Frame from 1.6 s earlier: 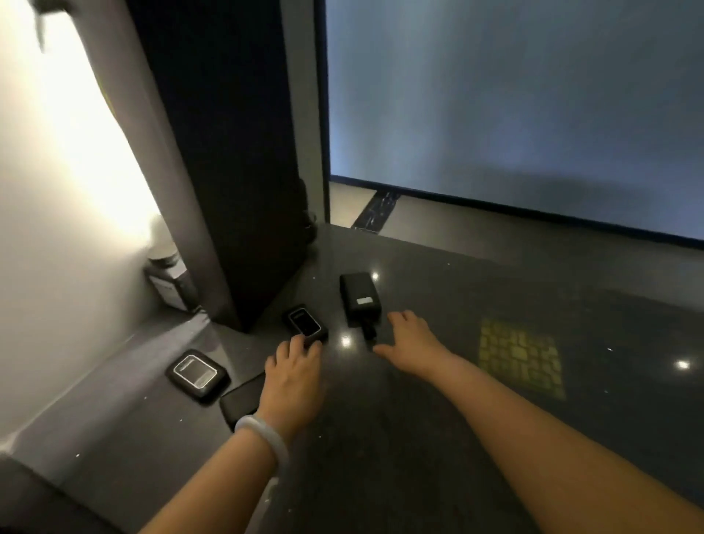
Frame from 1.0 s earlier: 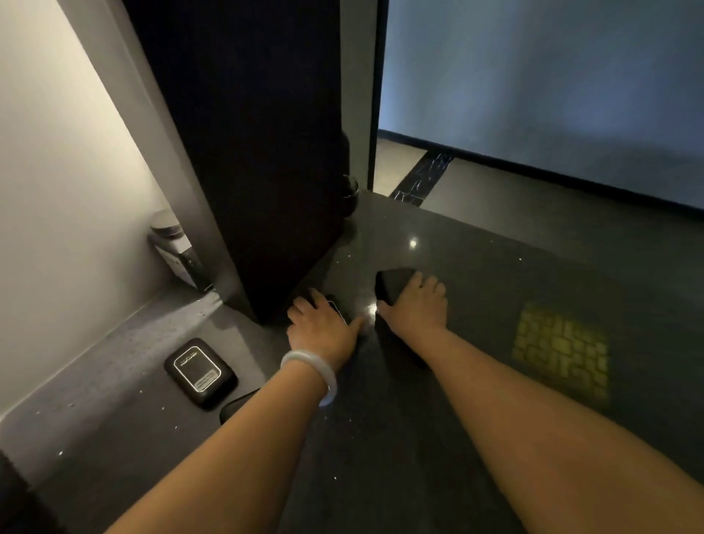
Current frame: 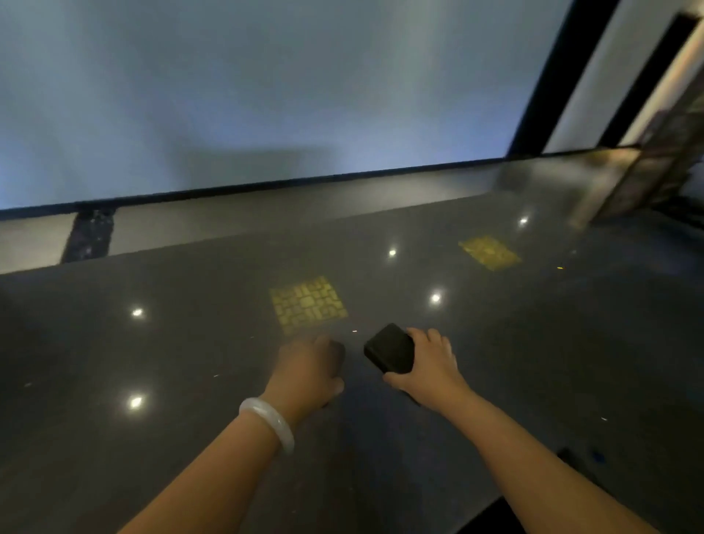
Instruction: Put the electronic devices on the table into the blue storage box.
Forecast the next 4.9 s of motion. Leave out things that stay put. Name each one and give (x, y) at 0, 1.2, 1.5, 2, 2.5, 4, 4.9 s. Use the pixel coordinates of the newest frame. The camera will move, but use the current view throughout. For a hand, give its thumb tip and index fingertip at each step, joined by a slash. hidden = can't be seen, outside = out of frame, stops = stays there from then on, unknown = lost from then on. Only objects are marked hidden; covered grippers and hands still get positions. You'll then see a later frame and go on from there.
small black device with outlined face: (332, 355) outside outside outside outside hidden hidden
black power bank with white sticker: (391, 349) outside outside outside outside stops
left hand: (341, 380)/(328, 344) outside outside outside outside outside outside
right hand: (380, 373)/(404, 327) outside outside outside outside outside outside

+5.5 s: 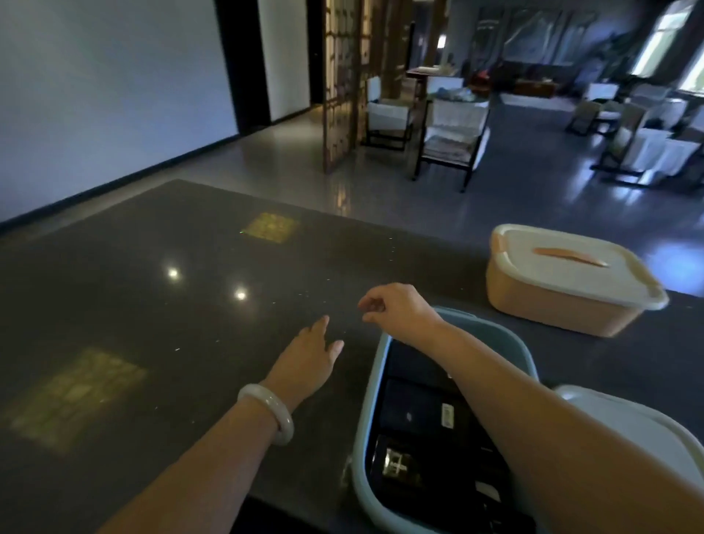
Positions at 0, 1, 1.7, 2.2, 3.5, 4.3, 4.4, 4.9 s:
black pocket router with white-bordered screen: hidden hidden hidden hidden outside (221, 413) (287, 398) (411, 350)
flat plain black power bank: hidden hidden hidden hidden outside (305, 382) (364, 374) (498, 351)
left hand: (342, 338)/(326, 311) outside unknown
right hand: (364, 317)/(360, 306) outside unknown

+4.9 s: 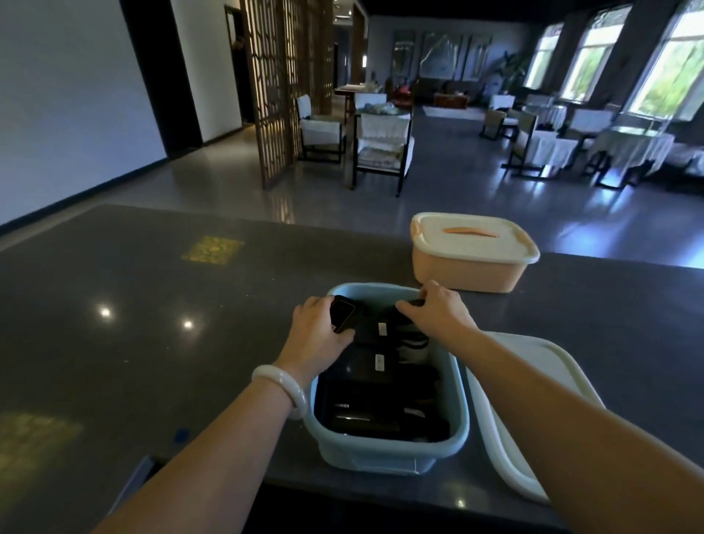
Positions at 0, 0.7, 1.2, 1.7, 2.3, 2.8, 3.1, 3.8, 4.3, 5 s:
black pocket router with white-bordered screen: (343, 313) (344, 301) (344, 301) (344, 302) (347, 300) (391, 289) (418, 302) (412, 319) stops
flat plain black power bank: (414, 305) (375, 304) (381, 309) (384, 311) hidden hidden hidden hidden hidden hidden
left hand: (353, 330)/(347, 310) (349, 315)/(335, 280) (350, 313)/(335, 277) (350, 315)/(336, 278) (353, 314)/(342, 278) (377, 295)/(362, 266) (359, 294)/(349, 273) (361, 299)/(351, 272) (364, 304)/(352, 273) (364, 307)/(352, 274)
right hand: (399, 301)/(420, 301) (363, 309)/(386, 301) (368, 311)/(382, 309) (380, 314)/(392, 313) (389, 293)/(392, 295) (407, 282)/(409, 282) (427, 288)/(430, 286) (411, 307)/(415, 300) (415, 313)/(418, 303) (415, 311)/(417, 300)

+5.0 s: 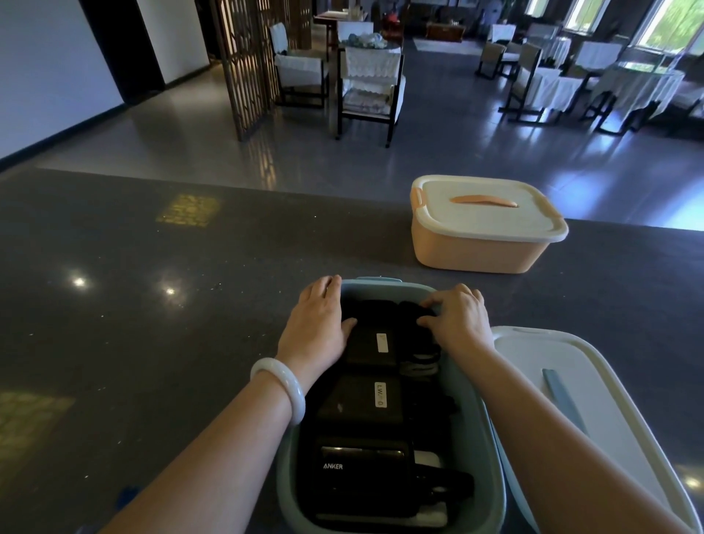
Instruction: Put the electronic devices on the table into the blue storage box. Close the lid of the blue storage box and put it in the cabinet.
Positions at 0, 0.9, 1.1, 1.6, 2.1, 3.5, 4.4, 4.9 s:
white lid with blue handle: (568, 405) (568, 405) (568, 405) (568, 405) (570, 429) (385, 388) (386, 396) (387, 406)
left hand: (357, 314)/(340, 268) (397, 328)/(382, 285) (471, 349)/(457, 308) (546, 418)/(525, 392) (531, 419)/(492, 404) (299, 372)/(308, 380) (360, 403)/(351, 352) (360, 406)/(353, 354)
right hand: (422, 313)/(424, 297) (440, 324)/(438, 304) (472, 331)/(465, 314) (594, 414)/(587, 386) (599, 425)/(630, 396) (475, 365)/(457, 368) (388, 443)/(393, 374) outside/(382, 413)

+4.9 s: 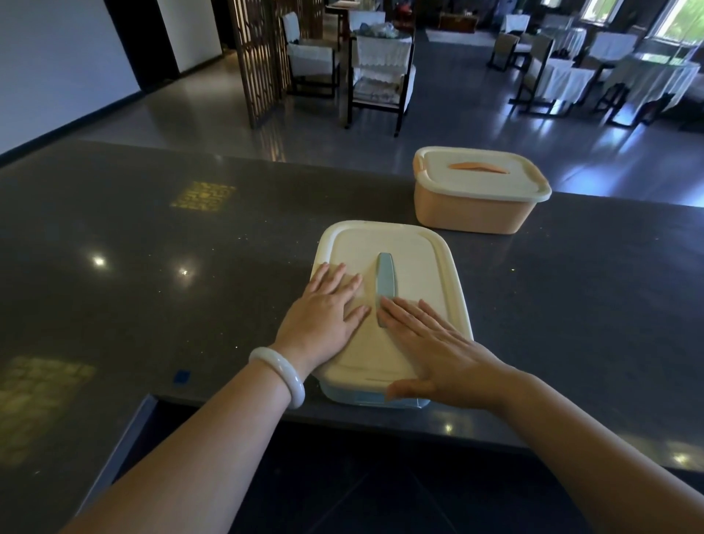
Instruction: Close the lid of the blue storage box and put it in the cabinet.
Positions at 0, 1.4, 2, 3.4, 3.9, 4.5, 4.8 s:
blue storage box: (372, 397) (372, 397) (372, 397) (372, 397) (374, 396) (382, 395) (386, 394)
left hand: (365, 303)/(360, 270) (377, 281)/(364, 255) (396, 275)/(384, 243) (394, 275)/(382, 243) (395, 276)/(388, 244) (388, 325)/(371, 285) (361, 307)/(352, 268)
right hand: (382, 393)/(382, 300) (390, 327)/(382, 291) (379, 229)/(390, 223) (387, 229)/(387, 225) (398, 226)/(392, 222) (460, 258)/(460, 263) (483, 293)/(489, 304)

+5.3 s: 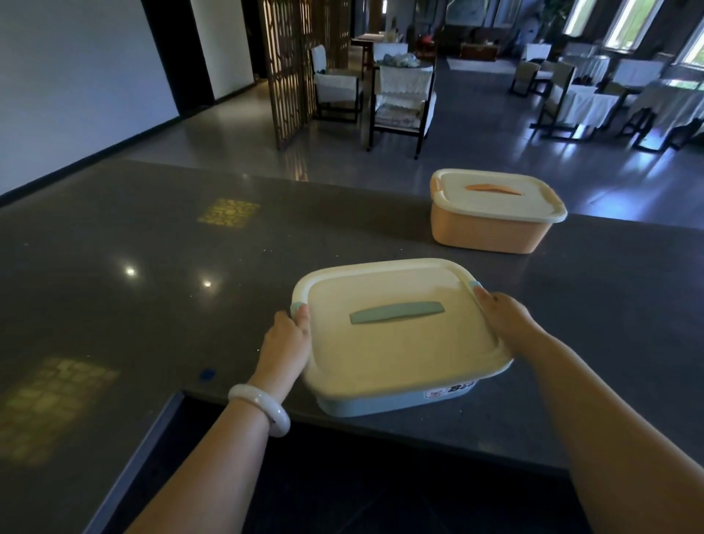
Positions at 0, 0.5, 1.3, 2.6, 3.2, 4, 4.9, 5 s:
blue storage box: (396, 401) (393, 433) outside outside hidden hidden hidden hidden
white lid with blue handle: (397, 319) (411, 348) outside hidden hidden hidden hidden hidden
left hand: (300, 303)/(292, 324) (324, 299)/(312, 327) outside unknown
right hand: (477, 284)/(477, 307) (516, 344)/(511, 370) outside unknown

